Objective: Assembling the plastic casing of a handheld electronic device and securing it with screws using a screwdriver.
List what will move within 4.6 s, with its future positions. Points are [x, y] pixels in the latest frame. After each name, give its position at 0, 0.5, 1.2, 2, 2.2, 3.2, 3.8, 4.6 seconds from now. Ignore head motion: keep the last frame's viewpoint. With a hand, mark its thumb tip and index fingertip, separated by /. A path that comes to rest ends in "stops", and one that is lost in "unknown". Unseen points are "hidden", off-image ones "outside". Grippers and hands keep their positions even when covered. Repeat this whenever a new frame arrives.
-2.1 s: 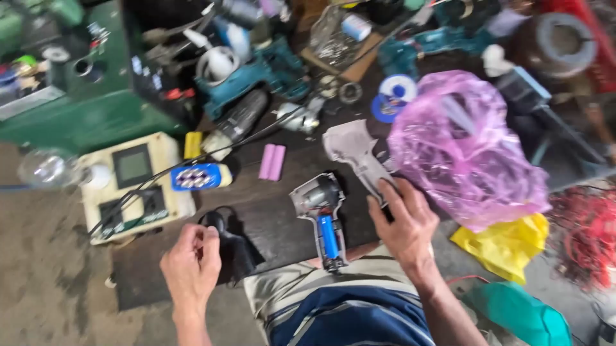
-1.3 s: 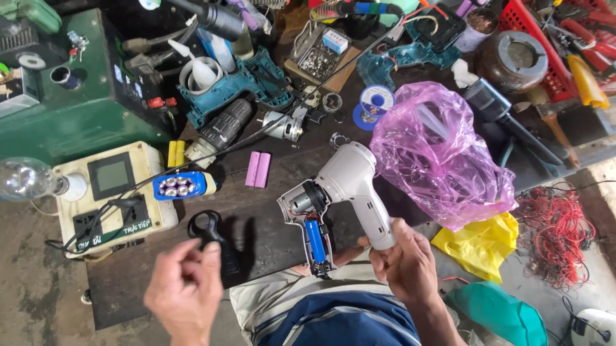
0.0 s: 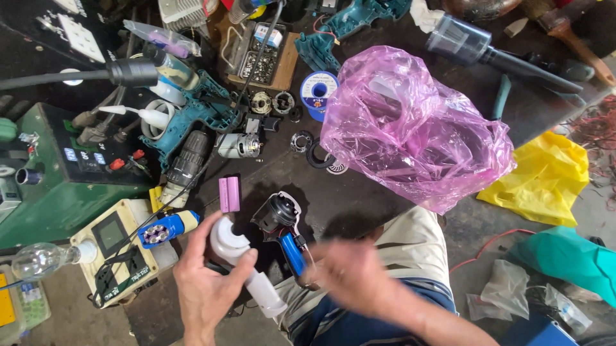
white plastic casing cover half: [244, 263] [240, 265] [267, 251] [286, 235] [290, 234] [287, 237] [283, 241] [280, 245]
casing half with motor and blue battery: [286, 235] [286, 235] [286, 235] [286, 235] [286, 235] [298, 240] [295, 240] [287, 247]
round white vent grille: [337, 164] [332, 162] [332, 194] stops
left hand: [250, 254]/[218, 215] [247, 257]/[221, 217] [272, 240]/[248, 202] [296, 221]/[268, 191] [296, 219]/[266, 189] [292, 225]/[268, 198] [283, 225]/[255, 205] [282, 235]/[255, 200]
right hand: [304, 272]/[307, 258] [323, 173]/[344, 155] [331, 201]/[340, 181] [347, 199]/[353, 183] [361, 214]/[364, 206] [340, 269]/[331, 252] [331, 279]/[329, 252] [335, 285]/[328, 280]

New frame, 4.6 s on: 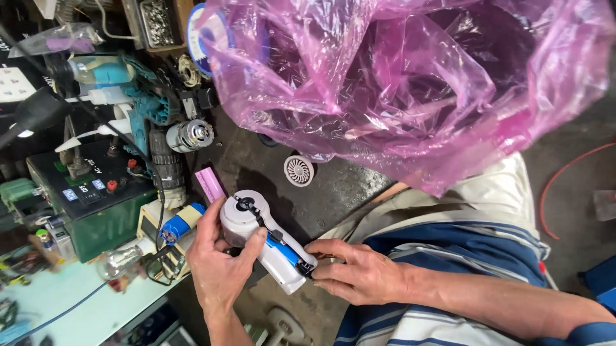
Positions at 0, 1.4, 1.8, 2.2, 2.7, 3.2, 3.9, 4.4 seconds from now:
white plastic casing cover half: [260, 242] [253, 251] [261, 242] [263, 238] [263, 236] [264, 236] [277, 255] [315, 292]
casing half with motor and blue battery: [276, 236] [273, 237] [277, 237] [279, 236] [279, 234] [279, 233] [294, 252] [330, 281]
left hand: [259, 232]/[223, 199] [247, 236]/[213, 211] [258, 230]/[225, 201] [260, 224]/[222, 207] [261, 220]/[223, 204] [254, 222]/[234, 198] [272, 261]/[250, 217] [324, 316]/[295, 263]
right hand: [321, 283]/[317, 275] [319, 283]/[314, 275] [318, 284]/[315, 273] [314, 285]/[317, 262] [306, 286]/[300, 261] [298, 288]/[298, 259] [307, 284]/[309, 247] [336, 299]/[331, 260]

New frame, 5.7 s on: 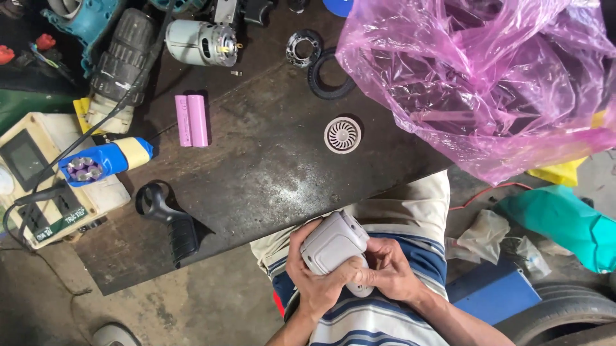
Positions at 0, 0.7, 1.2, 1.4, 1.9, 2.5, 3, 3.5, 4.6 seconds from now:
white plastic casing cover half: [332, 252] [360, 271] [353, 280] [347, 276] [340, 270] [347, 254] [349, 259] [349, 266] [368, 243]
casing half with motor and blue battery: [351, 231] [360, 254] [342, 269] [337, 265] [339, 251] [342, 235] [337, 250] [342, 247] [356, 225]
black plastic grip cover with ring: [171, 219] [171, 219] [171, 219] [171, 219] [171, 219] [171, 219] [171, 219] [168, 224] [337, 265]
left hand: [354, 261]/[323, 225] [371, 293]/[340, 256] [338, 302]/[319, 275] [339, 303]/[319, 275] [345, 296]/[323, 253] [349, 279]/[327, 244] [285, 294]/[261, 296] [191, 228]/[165, 218] [352, 284]/[327, 252]
right hand: [352, 275]/[339, 257] [370, 293]/[349, 242] [373, 299]/[357, 250] [371, 291]/[351, 242] [341, 289]/[338, 236] [354, 263]/[344, 218] [363, 250]/[346, 211] [350, 289]/[347, 232] [378, 252]/[358, 211]

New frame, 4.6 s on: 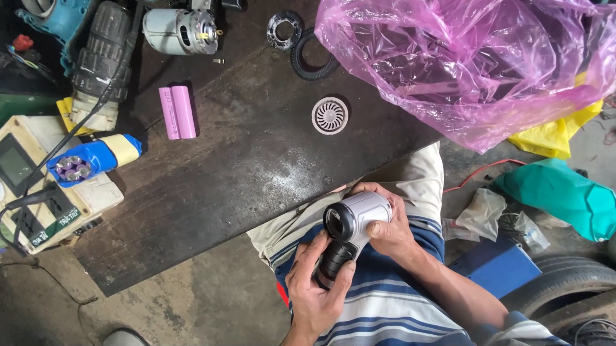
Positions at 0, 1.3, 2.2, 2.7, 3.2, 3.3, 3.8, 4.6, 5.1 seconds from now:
white plastic casing cover half: [363, 223] [372, 258] [365, 256] [347, 259] [308, 245] [291, 243] [241, 170] [267, 171] [254, 177]
casing half with motor and blue battery: [350, 207] [353, 258] [349, 257] [332, 245] [285, 228] [265, 226] [205, 183] [233, 199] [215, 199]
black plastic grip cover with ring: [335, 248] [182, 187] stops
left hand: [350, 265]/[324, 235] [285, 266]/[261, 253] [361, 269]/[339, 221] [336, 272]/[327, 221] [284, 261]/[260, 226] [268, 259]/[237, 219] [245, 199]/[202, 195] [243, 237]/[219, 150] [238, 223]/[215, 142]
right hand: [373, 230]/[352, 193] [399, 244]/[348, 216] [377, 231]/[338, 208] [346, 224]/[331, 212] [285, 275]/[308, 179] [269, 278]/[288, 176] [242, 208]/[227, 137] [287, 183]/[293, 144] [281, 187]/[267, 149]

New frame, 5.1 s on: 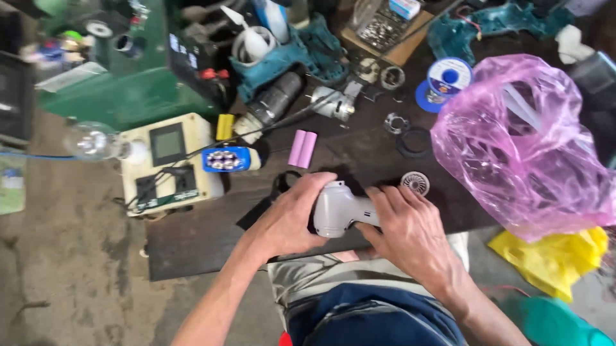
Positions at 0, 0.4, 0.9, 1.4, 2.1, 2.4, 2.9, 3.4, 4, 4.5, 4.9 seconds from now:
white plastic casing cover half: [345, 210] [341, 209] [350, 209] [353, 194] [357, 204] stops
casing half with motor and blue battery: [322, 213] [322, 213] [323, 212] [349, 212] [355, 214] stops
round white vent grille: [415, 183] [415, 183] [415, 183] [414, 184] [412, 186] [431, 198] [361, 286] [341, 273] [344, 277] [336, 269] [343, 270]
left hand: [326, 240]/[336, 174] [332, 238]/[332, 173] [330, 234]/[325, 182] [335, 236]/[326, 188] [334, 237]/[319, 176] [332, 244]/[307, 177] [353, 288]/[354, 270] [337, 284]/[329, 266] [346, 291]/[330, 271] [334, 278]/[328, 261] [341, 281]/[329, 267]
right hand: [363, 224]/[370, 191] [344, 234]/[333, 182] [342, 233]/[340, 176] [348, 228]/[364, 155] [422, 192]/[414, 173] [438, 208]/[429, 186] [367, 298]/[357, 270] [359, 284]/[349, 257] [357, 283]/[349, 266] stops

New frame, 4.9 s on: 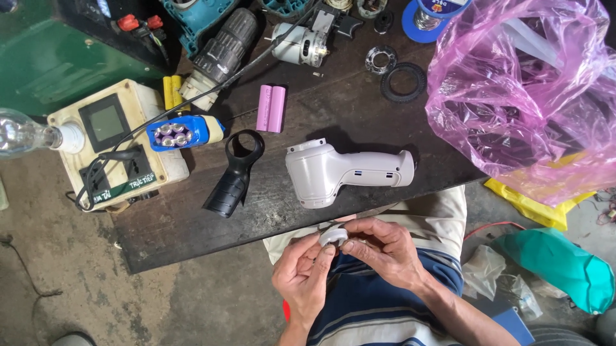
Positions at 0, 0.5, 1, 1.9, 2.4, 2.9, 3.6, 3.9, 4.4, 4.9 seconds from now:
white plastic casing cover half: [339, 170] [339, 170] [339, 170] [339, 170] [339, 170] [339, 170] [339, 170] [339, 151] [340, 153] [336, 158]
round white vent grille: [333, 236] [335, 227] [321, 209] [311, 204] [314, 199] [318, 200] [323, 191] stops
left hand: [331, 250]/[317, 236] [320, 240]/[309, 226] [314, 211]/[290, 139] [296, 210]/[283, 199] [305, 196]/[299, 187] [311, 195]/[311, 194] [310, 193]/[306, 189] [307, 192]/[307, 190] [303, 201]/[292, 189] [320, 202]/[299, 121]
right hand: [347, 248]/[340, 231] [344, 235]/[345, 218] [335, 211]/[333, 205] [328, 212]/[324, 204] [329, 207]/[326, 195] [334, 202]/[324, 193] [385, 174]/[411, 142] [374, 169]/[395, 135] [376, 169]/[396, 132] [360, 179]/[367, 139]

